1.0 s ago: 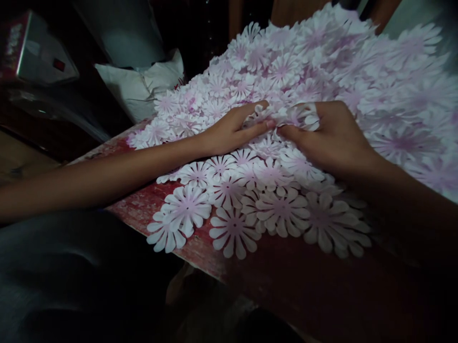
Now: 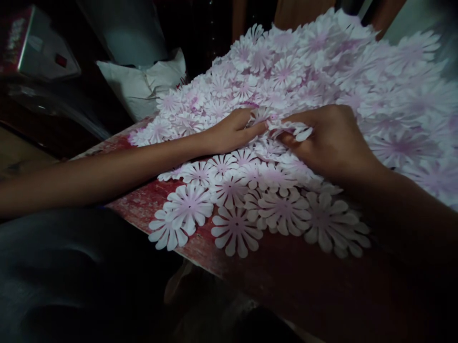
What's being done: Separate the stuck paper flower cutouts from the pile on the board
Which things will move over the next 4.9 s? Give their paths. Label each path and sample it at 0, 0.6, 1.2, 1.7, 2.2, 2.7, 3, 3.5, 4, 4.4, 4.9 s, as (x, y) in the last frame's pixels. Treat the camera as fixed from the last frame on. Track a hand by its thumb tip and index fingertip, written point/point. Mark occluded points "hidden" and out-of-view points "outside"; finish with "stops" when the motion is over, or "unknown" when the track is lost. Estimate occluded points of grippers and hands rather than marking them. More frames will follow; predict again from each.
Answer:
right hand: (284, 136)/(279, 141) (281, 137)/(276, 142) (284, 141)/(276, 144) (293, 145)/(274, 141) (281, 136)/(273, 141) (281, 138)/(274, 139) (280, 139)/(274, 141) (280, 141)/(273, 139) (277, 139)/(272, 136) stops

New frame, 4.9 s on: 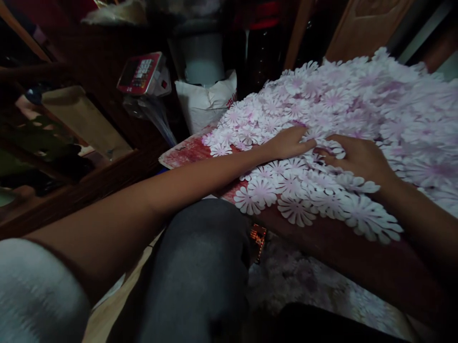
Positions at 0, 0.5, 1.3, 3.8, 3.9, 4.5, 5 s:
stack of pink-white paper flowers: (323, 144) (322, 143) (321, 143) (329, 145) (329, 146) (326, 142) (333, 142)
right hand: (323, 155)/(324, 157) (320, 152)/(321, 155) (317, 152)/(322, 155) (325, 150)/(330, 155) (326, 150)/(332, 156) (323, 150)/(328, 151) (340, 139)/(341, 148)

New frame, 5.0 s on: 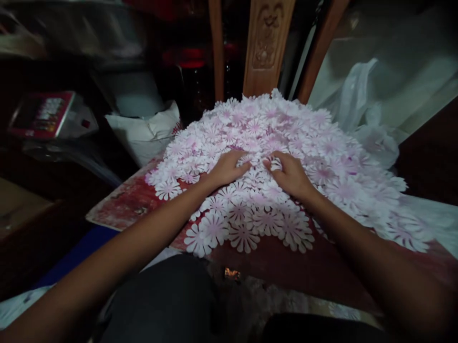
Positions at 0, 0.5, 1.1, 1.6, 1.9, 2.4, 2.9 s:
left hand: (250, 162)/(249, 161) (250, 164)/(249, 163) (266, 161)/(250, 165) (254, 159)/(251, 164) (241, 162)/(253, 138) (268, 174)/(270, 156) (264, 159)/(264, 160)
right hand: (264, 161)/(268, 166) (267, 160)/(272, 162) (261, 168)/(260, 164) (287, 154)/(290, 153) (270, 166)/(273, 149) (267, 165)/(277, 168) (277, 169)/(271, 158)

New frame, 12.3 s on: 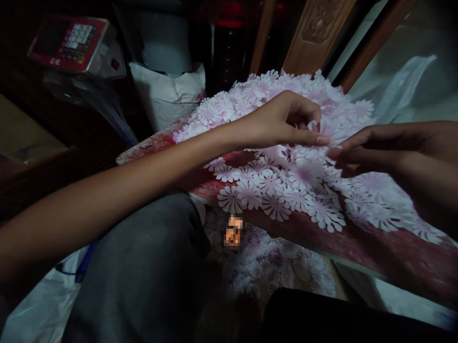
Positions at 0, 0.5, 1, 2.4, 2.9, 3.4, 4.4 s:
left hand: (334, 146)/(310, 142) (274, 148)/(277, 135) (256, 151)/(258, 149) (275, 145)/(280, 140) unknown
right hand: (331, 154)/(333, 155) (330, 160)/(340, 169) (327, 176)/(352, 184) (306, 156)/(312, 136) (309, 169)/(314, 140) (312, 171)/(320, 142) (307, 140)/(308, 141)

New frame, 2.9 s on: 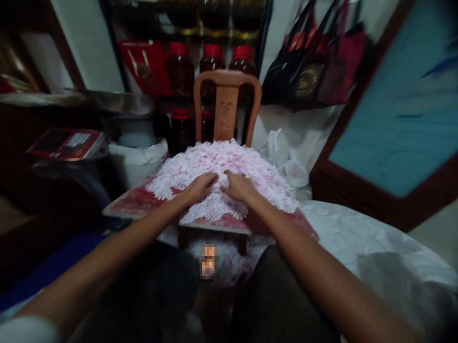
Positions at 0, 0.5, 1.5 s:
right hand: (221, 188)/(224, 175) (228, 189)/(231, 175) (228, 175)/(229, 175)

